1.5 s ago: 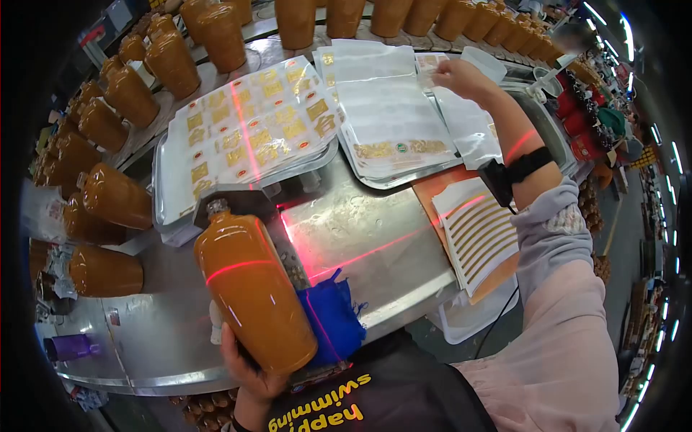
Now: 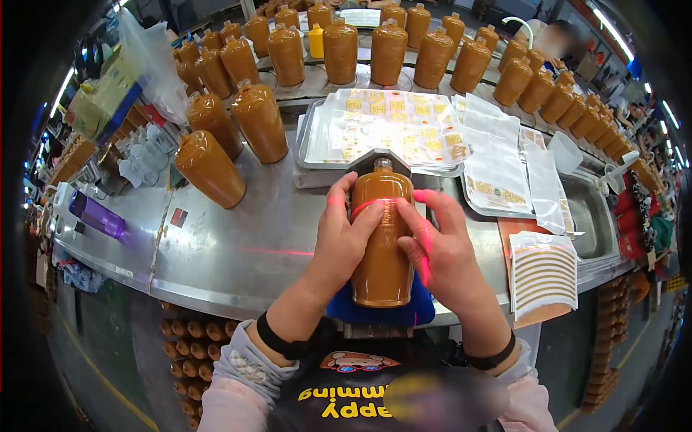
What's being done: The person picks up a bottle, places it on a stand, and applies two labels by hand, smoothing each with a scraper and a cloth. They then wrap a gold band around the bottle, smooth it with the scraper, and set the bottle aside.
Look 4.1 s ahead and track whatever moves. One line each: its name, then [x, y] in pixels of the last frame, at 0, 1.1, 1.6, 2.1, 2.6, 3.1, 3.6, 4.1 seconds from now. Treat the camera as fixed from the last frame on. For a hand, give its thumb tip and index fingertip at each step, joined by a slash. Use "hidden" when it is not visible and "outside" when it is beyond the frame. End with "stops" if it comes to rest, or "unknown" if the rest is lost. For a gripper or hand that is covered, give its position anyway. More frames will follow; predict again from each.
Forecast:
brown ceramic bottle: [382, 238] [385, 237] [385, 239] [383, 239] [383, 239] [383, 239] [369, 257] [150, 354]
green plastic scraper: hidden hidden [394, 166] [388, 217] [436, 195] [399, 286] [461, 210] [294, 273]
small grey wiping cloth: hidden hidden hidden [342, 227] [374, 208] hidden hidden hidden
small square gold label: [384, 212] [392, 213] [388, 213] [388, 213] [388, 213] [388, 213] [379, 226] [152, 358]
left hand: [377, 204]/[356, 178] [377, 219]/[356, 182] [382, 225]/[353, 184] [347, 239]/[339, 204] [380, 257]/[394, 207] [328, 179]/[346, 180] [373, 167]/[378, 173] [107, 356]/[109, 340]
right hand: [404, 243]/[403, 205] [413, 249]/[419, 205] [397, 175]/[400, 163] [390, 206]/[389, 193] [429, 193]/[435, 181] [395, 295]/[389, 282] [462, 197]/[460, 179] [282, 262]/[260, 241]

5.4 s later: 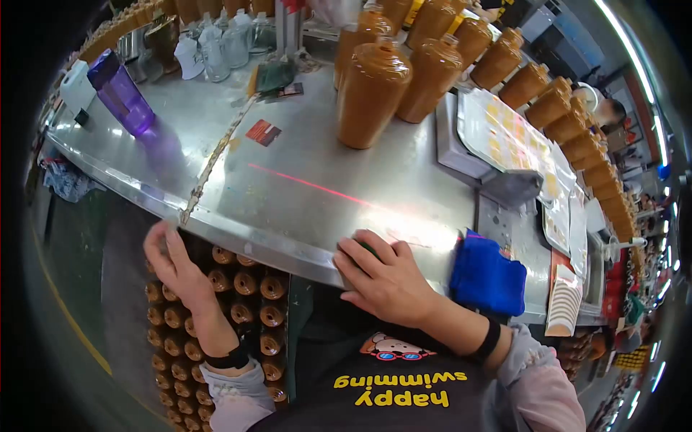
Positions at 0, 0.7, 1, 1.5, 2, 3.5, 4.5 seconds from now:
brown ceramic bottle: [371, 95] [451, 128] [515, 255] [509, 237] [513, 239] [494, 241] [511, 239]
small grey wiping cloth: hidden hidden hidden hidden [509, 252] hidden [520, 236]
gold character label with red logo: hidden hidden hidden hidden hidden [575, 190] [553, 244]
left hand: [169, 232]/[166, 221] [466, 54]/[458, 57] [539, 180]/[549, 201] [529, 171]/[535, 189] [517, 305]/[520, 240] [519, 302]/[505, 232] [533, 286]/[508, 220]
right hand: [353, 299]/[340, 259] [553, 283]/[579, 258] [523, 309]/[565, 269] [518, 295]/[555, 258] [526, 309]/[557, 270] [577, 187]/[578, 189] [560, 223]/[563, 221]

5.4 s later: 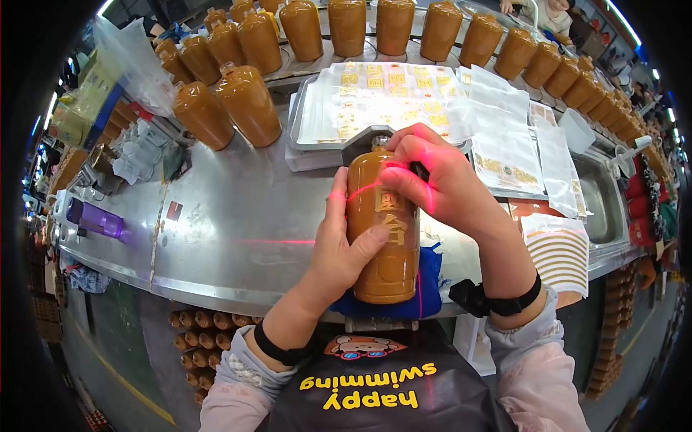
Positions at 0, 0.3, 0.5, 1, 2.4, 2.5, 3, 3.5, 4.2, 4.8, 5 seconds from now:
green plastic scraper: [417, 172] [417, 173] [418, 172] [418, 170] [429, 227] [429, 227] [428, 228] [428, 227] [429, 225] stops
small grey wiping cloth: hidden hidden hidden hidden hidden hidden hidden [381, 169] [375, 144] [351, 151] [347, 163]
left hand: [386, 224]/[347, 168] [389, 226]/[350, 169] [388, 227]/[351, 169] [386, 226]/[349, 171] [380, 190]/[350, 157] [382, 184]/[354, 156] [377, 159]/[367, 145] [381, 203]/[396, 165] [384, 157]/[377, 131] [369, 174]/[359, 147] [372, 181]/[358, 149]
right hand: [388, 178]/[401, 171] [386, 181]/[401, 170] [385, 179]/[401, 170] [392, 170]/[399, 162] [396, 240]/[421, 178] [396, 241]/[422, 179] [398, 238]/[422, 177] [395, 241]/[421, 178] [402, 234]/[420, 178] [404, 229]/[422, 177] [406, 227]/[421, 178]

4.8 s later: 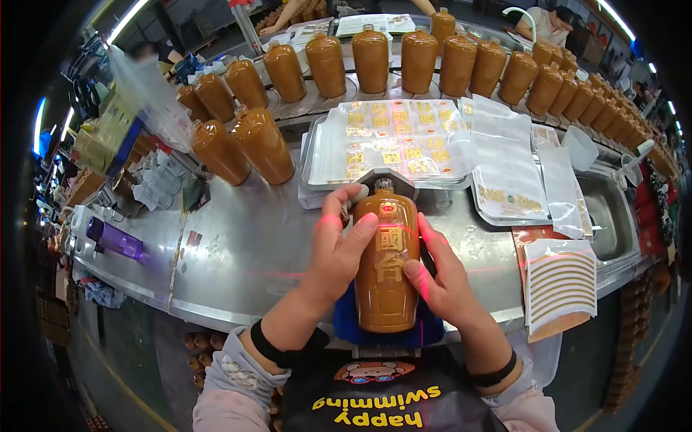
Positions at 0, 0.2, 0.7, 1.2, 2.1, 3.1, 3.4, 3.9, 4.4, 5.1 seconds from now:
green plastic scraper: [427, 259] [426, 256] [429, 254] [411, 178] [460, 232] [423, 261] [428, 268] [427, 267] [425, 268] [419, 351]
small grey wiping cloth: [355, 195] [351, 206] [344, 197] [378, 230] [393, 220] [368, 252] [386, 263] [393, 254] [357, 262] [401, 272]
left hand: [370, 217]/[362, 190] [373, 223]/[361, 192] [379, 248]/[360, 199] [390, 279]/[395, 243] [397, 276]/[412, 232] [386, 315]/[372, 246] [388, 329]/[405, 268] [391, 313]/[412, 263] [359, 317]/[374, 266] [399, 321]/[416, 283]
right hand: [403, 265]/[421, 216] [406, 263]/[421, 216] [412, 258]/[421, 217] [403, 178]/[400, 155] [458, 217]/[459, 203] [425, 243]/[422, 239] [431, 250]/[425, 248] [430, 249]/[423, 249] [431, 252]/[422, 248] [432, 354]/[426, 344]

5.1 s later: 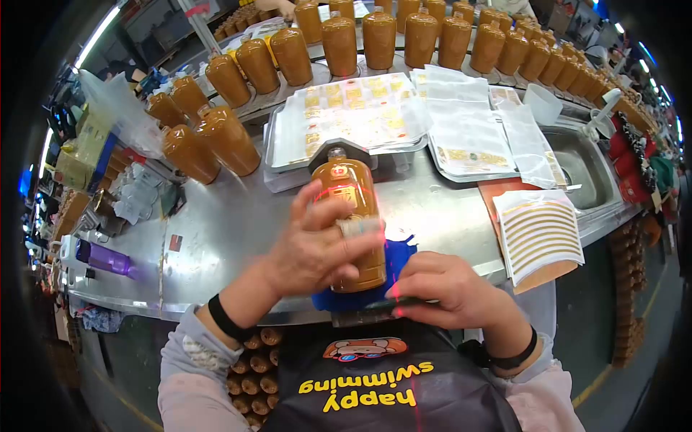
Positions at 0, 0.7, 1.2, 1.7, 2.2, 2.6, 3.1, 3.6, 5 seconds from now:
green plastic scraper: [389, 303] hidden hidden hidden hidden hidden [441, 248] [435, 248] [394, 238]
small grey wiping cloth: [359, 227] [330, 219] [328, 230] [330, 223] [325, 191] hidden hidden hidden hidden
gold strip label with green emblem: [472, 157] [473, 156] [472, 113] [476, 105] [468, 80] [359, 194] [360, 256] stops
left hand: [364, 274]/[377, 237] [335, 265]/[343, 228] [335, 267]/[342, 241] [341, 263]/[347, 231] [332, 225]/[336, 183] [319, 237]/[322, 237] [327, 260]/[326, 267] [328, 257]/[325, 263] [342, 266]/[313, 214]
right hand: [404, 306]/[395, 295] [515, 165]/[496, 158] [482, 103]/[484, 88] [488, 87]/[490, 83] [473, 72]/[477, 67] [387, 187]/[403, 176] [417, 247]/[422, 249] [411, 247]/[415, 249] [373, 250]/[377, 206]

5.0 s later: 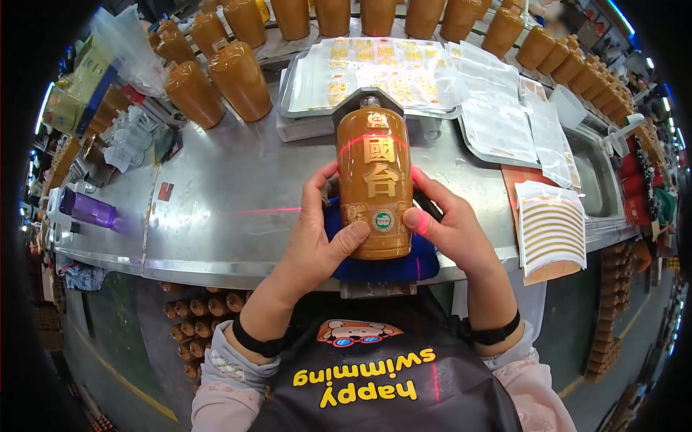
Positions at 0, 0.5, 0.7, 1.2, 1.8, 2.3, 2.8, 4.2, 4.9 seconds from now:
left hand: [370, 228]/[336, 165] [380, 238]/[336, 162] [377, 236]/[335, 163] [368, 228]/[335, 165] [362, 226]/[335, 165] [360, 232]/[334, 165] [363, 233]/[335, 164] [358, 203]/[338, 164] [385, 215]/[336, 163]
right hand: [404, 215]/[409, 167] [395, 227]/[406, 162] [399, 224]/[406, 164] [397, 221]/[405, 164] [400, 227]/[407, 165] [399, 239]/[408, 166] [400, 239]/[408, 165] [391, 215]/[400, 170] [405, 210]/[403, 171]

